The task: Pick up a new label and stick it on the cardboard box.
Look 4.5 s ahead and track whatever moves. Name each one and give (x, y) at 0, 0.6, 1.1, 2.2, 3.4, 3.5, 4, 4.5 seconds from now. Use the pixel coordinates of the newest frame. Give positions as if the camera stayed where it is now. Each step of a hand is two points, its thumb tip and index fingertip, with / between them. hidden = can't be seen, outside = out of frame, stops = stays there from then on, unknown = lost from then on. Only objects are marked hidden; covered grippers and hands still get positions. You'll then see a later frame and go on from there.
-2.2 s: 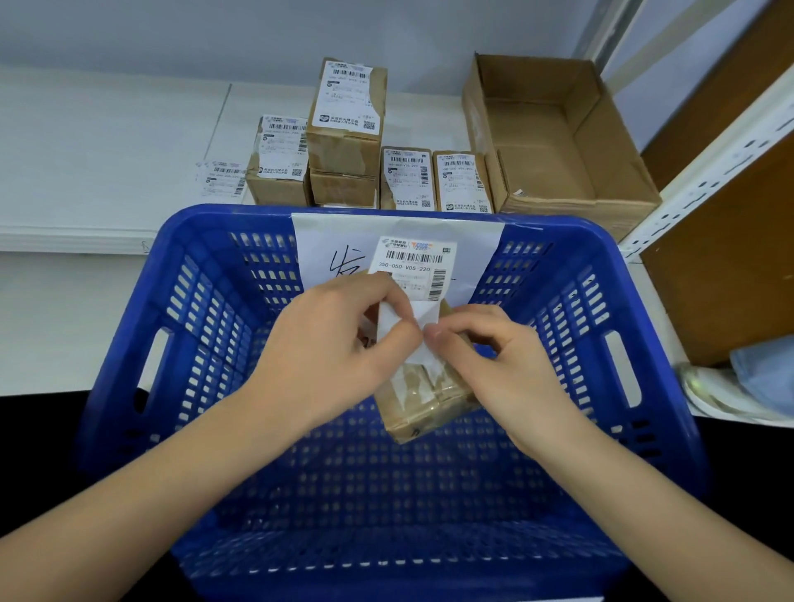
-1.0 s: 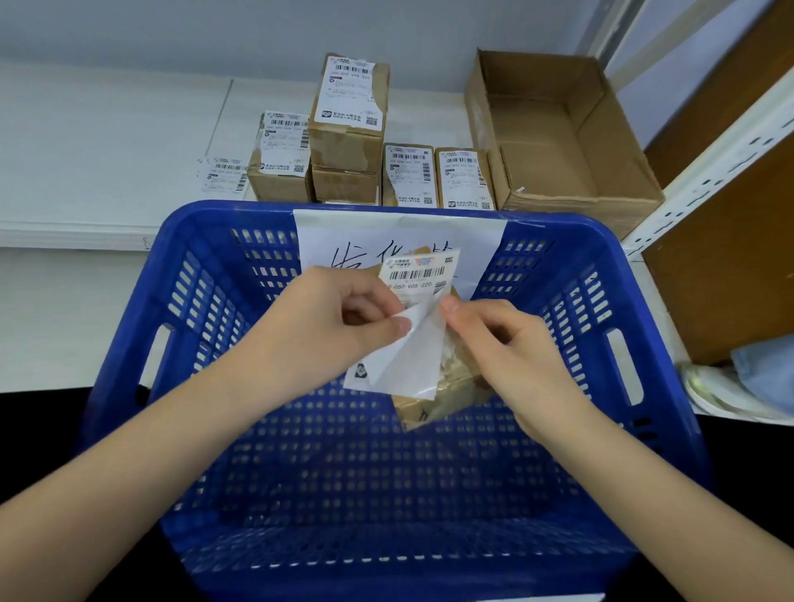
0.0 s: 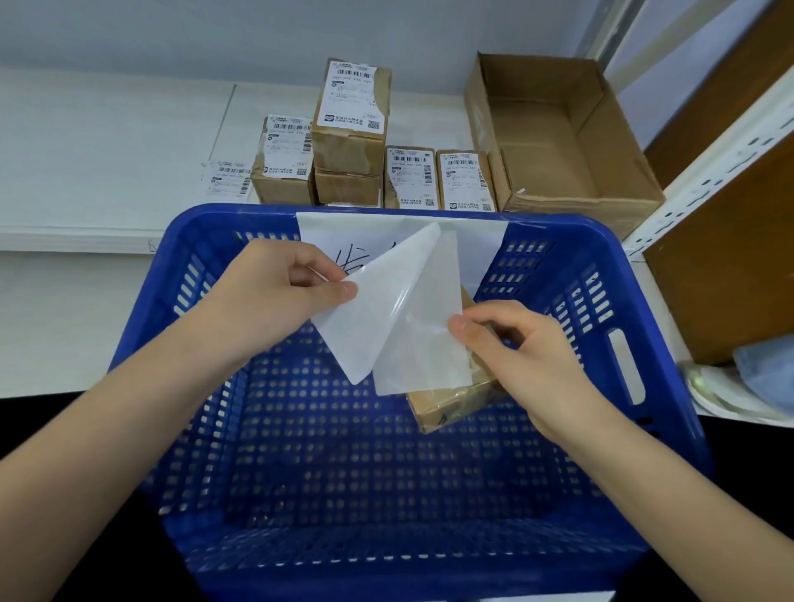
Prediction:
white shipping label: (375, 298) (318, 275) (313, 246) (413, 250) (422, 223) (423, 221) (423, 202) (478, 162)
translucent label backing paper: (426, 325) (427, 317) (438, 311) (427, 334) (453, 316) (456, 309) (488, 265) (577, 139)
small taped cardboard box: (464, 379) (466, 367) (455, 349) (436, 326) (413, 300) (415, 301) (417, 287) (477, 233)
left hand: (358, 283)/(352, 283) (277, 258)/(272, 263) (269, 242)/(263, 250) (379, 261)/(386, 270) (374, 221)/(364, 211) (376, 219)/(364, 209) (374, 204)/(364, 192) (442, 159)/(422, 154)
right hand: (450, 320)/(447, 319) (459, 314)/(455, 309) (469, 301)/(468, 297) (461, 301)/(450, 296) (450, 307)/(465, 250) (453, 301)/(468, 249) (487, 276)/(489, 243) (581, 157)/(581, 161)

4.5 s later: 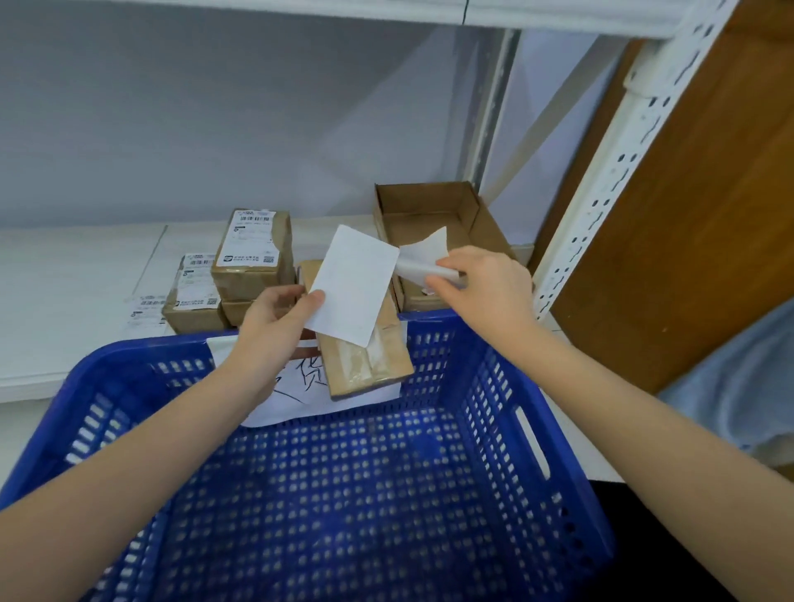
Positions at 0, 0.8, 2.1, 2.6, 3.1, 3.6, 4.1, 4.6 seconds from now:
white shipping label: (350, 284) (392, 280) (398, 284) (377, 308) (331, 394) (310, 400) (306, 378) (255, 380)
translucent label backing paper: (426, 258) (436, 273) (461, 287) (454, 287) (446, 288) stops
small taped cardboard box: (360, 341) (393, 324) (403, 328) (383, 359) (335, 453) (310, 478) (309, 449) (334, 421)
left hand: (316, 287)/(304, 283) (366, 279)/(354, 277) (373, 283)/(366, 288) (349, 308)/(344, 313) (294, 393)/(291, 392) (261, 402)/(263, 393) (259, 378)/(261, 374) (239, 360)/(236, 374)
right hand: (429, 272)/(435, 273) (440, 271)/(453, 270) (450, 256)/(453, 274) (434, 270)/(438, 276) (379, 394)/(373, 404) (338, 425)/(336, 410) (336, 420)/(343, 383) (357, 406)/(336, 404)

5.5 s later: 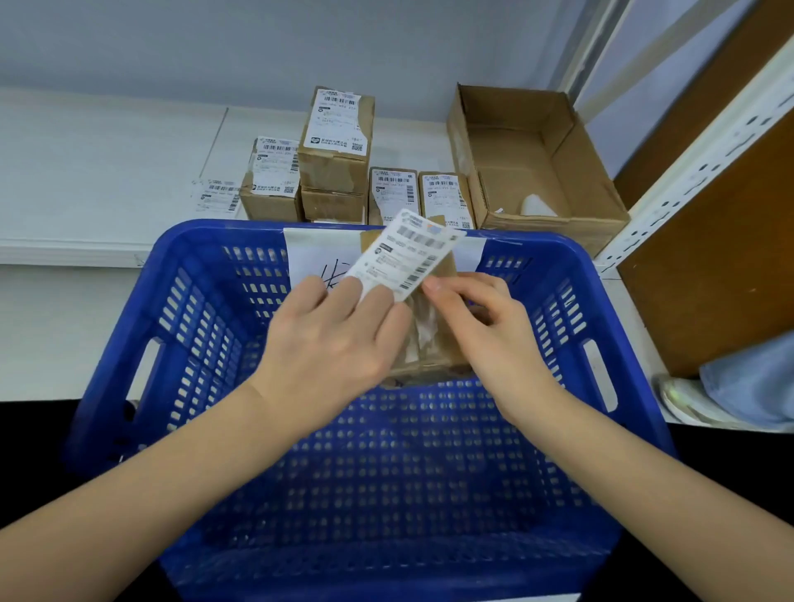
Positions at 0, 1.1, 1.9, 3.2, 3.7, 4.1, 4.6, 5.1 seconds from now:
white shipping label: (397, 262) (396, 293) (389, 289) (407, 349) (389, 299) (388, 297) (385, 302) (385, 305)
small taped cardboard box: (423, 317) (429, 348) (414, 359) (447, 293) (443, 296) (409, 302) (396, 307) (391, 311)
left hand: (365, 274)/(363, 326) (379, 268)/(376, 264) (362, 269)/(356, 273) (376, 306)/(377, 306) (356, 291)/(373, 292) (356, 289)/(373, 290) (356, 296)/(370, 295) (356, 297)/(370, 298)
right hand: (423, 282)/(414, 284) (421, 301)/(411, 293) (416, 329)/(407, 295) (461, 296)/(459, 265) (437, 308)/(452, 275) (421, 324)/(433, 286) (431, 318)/(427, 283) (425, 326)/(423, 289)

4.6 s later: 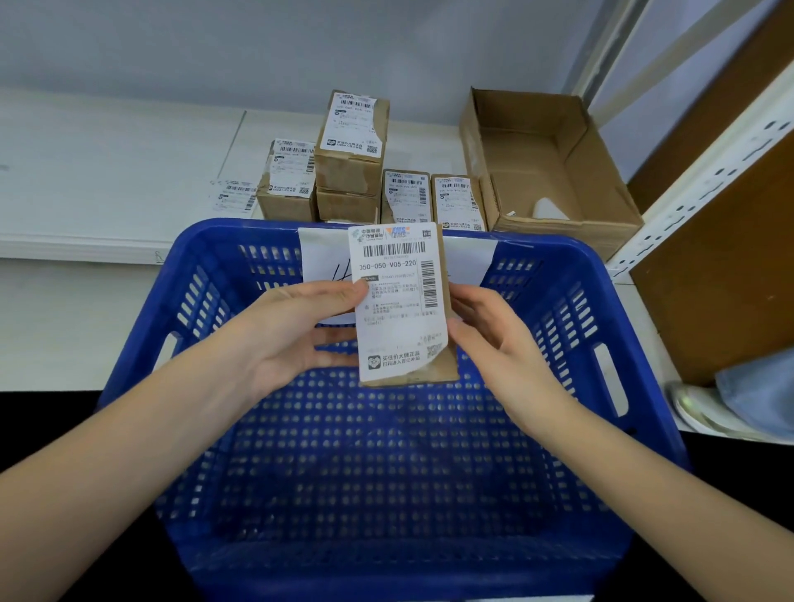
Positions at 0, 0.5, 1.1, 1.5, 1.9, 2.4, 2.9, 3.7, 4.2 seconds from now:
white shipping label: (398, 300) (398, 303) (397, 305) (396, 306) (391, 307) (412, 326) (413, 336) (426, 353) (414, 320)
small taped cardboard box: (408, 305) (403, 309) (401, 311) (400, 311) (392, 310) (412, 329) (413, 338) (426, 358) (416, 322)
left hand: (370, 293)/(383, 294) (370, 295)/(383, 296) (370, 294)/(379, 295) (369, 294)/(376, 298) (364, 290)/(369, 294) (385, 309)/(390, 312) (390, 316)/(390, 320) (405, 328)/(404, 333) (386, 296)/(386, 306)
right hand: (443, 317)/(439, 283) (437, 325)/(435, 289) (431, 339)/(437, 292) (428, 344)/(436, 293) (416, 376)/(430, 288) (425, 392)/(474, 236) (430, 383)/(444, 250) (472, 276)/(466, 278) (438, 310)/(460, 250)

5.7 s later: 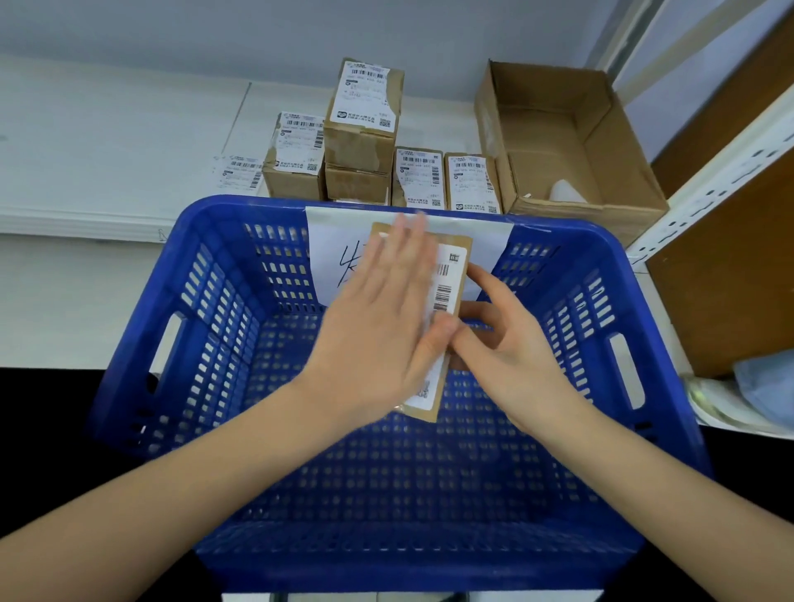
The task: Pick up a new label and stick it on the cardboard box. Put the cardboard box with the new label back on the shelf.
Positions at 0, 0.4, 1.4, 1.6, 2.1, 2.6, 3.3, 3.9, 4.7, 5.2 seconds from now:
white shipping label: (434, 313) (431, 298) (463, 265) (468, 263) (449, 247) (462, 234) (441, 125) (431, 133) (433, 146) (433, 146)
small taped cardboard box: (428, 320) (429, 308) (462, 266) (469, 263) (443, 251) (460, 243) (442, 148) (432, 156) stops
cardboard box with torn label: (363, 114) (363, 114) (363, 114) (363, 114) (363, 114) (363, 114) (370, 108) (377, 118) (369, 102) (410, 227)
left hand: (458, 298)/(424, 229) (439, 270)/(403, 198) (475, 388)/(475, 317) (446, 319)/(443, 277) (438, 296)/(408, 206) (419, 311)/(434, 217) (402, 119)/(335, 82) (412, 120)/(355, 85) (411, 131)/(335, 90) (387, 278)/(388, 203)
right hand: (434, 315)/(457, 254) (443, 298)/(474, 238) (497, 258)/(503, 219) (499, 257)/(494, 223) (418, 271)/(472, 190) (422, 269)/(478, 192) (407, 142)/(459, 112) (402, 144)/(452, 124) (432, 127)/(417, 126) (379, 317)/(418, 249)

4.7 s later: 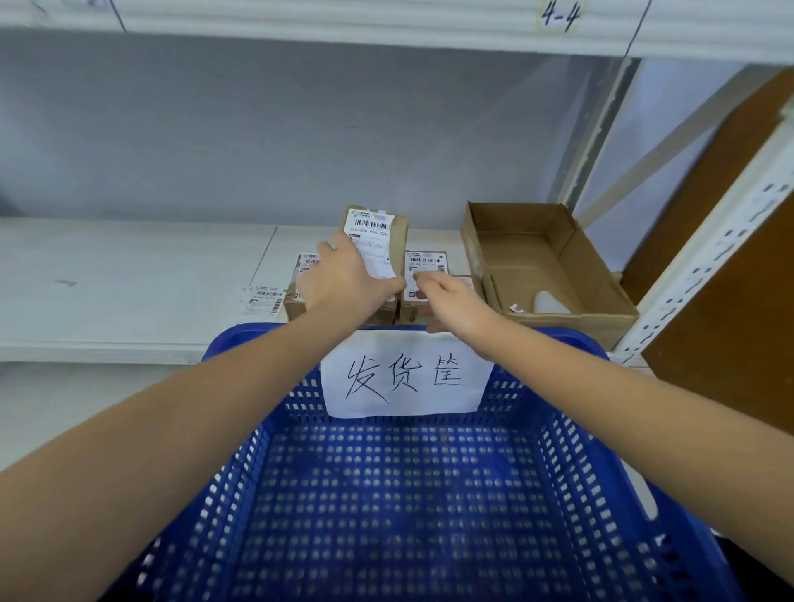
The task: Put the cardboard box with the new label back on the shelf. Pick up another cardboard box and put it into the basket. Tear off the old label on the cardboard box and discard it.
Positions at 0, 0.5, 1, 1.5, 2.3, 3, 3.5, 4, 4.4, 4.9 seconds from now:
cardboard box with torn label: (371, 254) (408, 359) (433, 415) (432, 440) (433, 445) (433, 452) (440, 450) (442, 451) (449, 449) (447, 457)
left hand: (404, 274)/(344, 248) (389, 399)/(388, 336) (397, 462)/(382, 402) (392, 492)/(403, 369) (396, 521)/(385, 411) (402, 524)/(387, 422) (410, 522)/(397, 421) (412, 528)/(398, 424) (420, 528)/(406, 422) (411, 544)/(404, 434)
right hand: (420, 272)/(409, 268) (382, 437)/(414, 372) (441, 491)/(465, 398) (467, 494)/(443, 379) (408, 481)/(423, 449) (417, 494)/(430, 474) (404, 489)/(444, 492) (422, 484)/(442, 499) (433, 475)/(452, 488) (420, 476)/(439, 491)

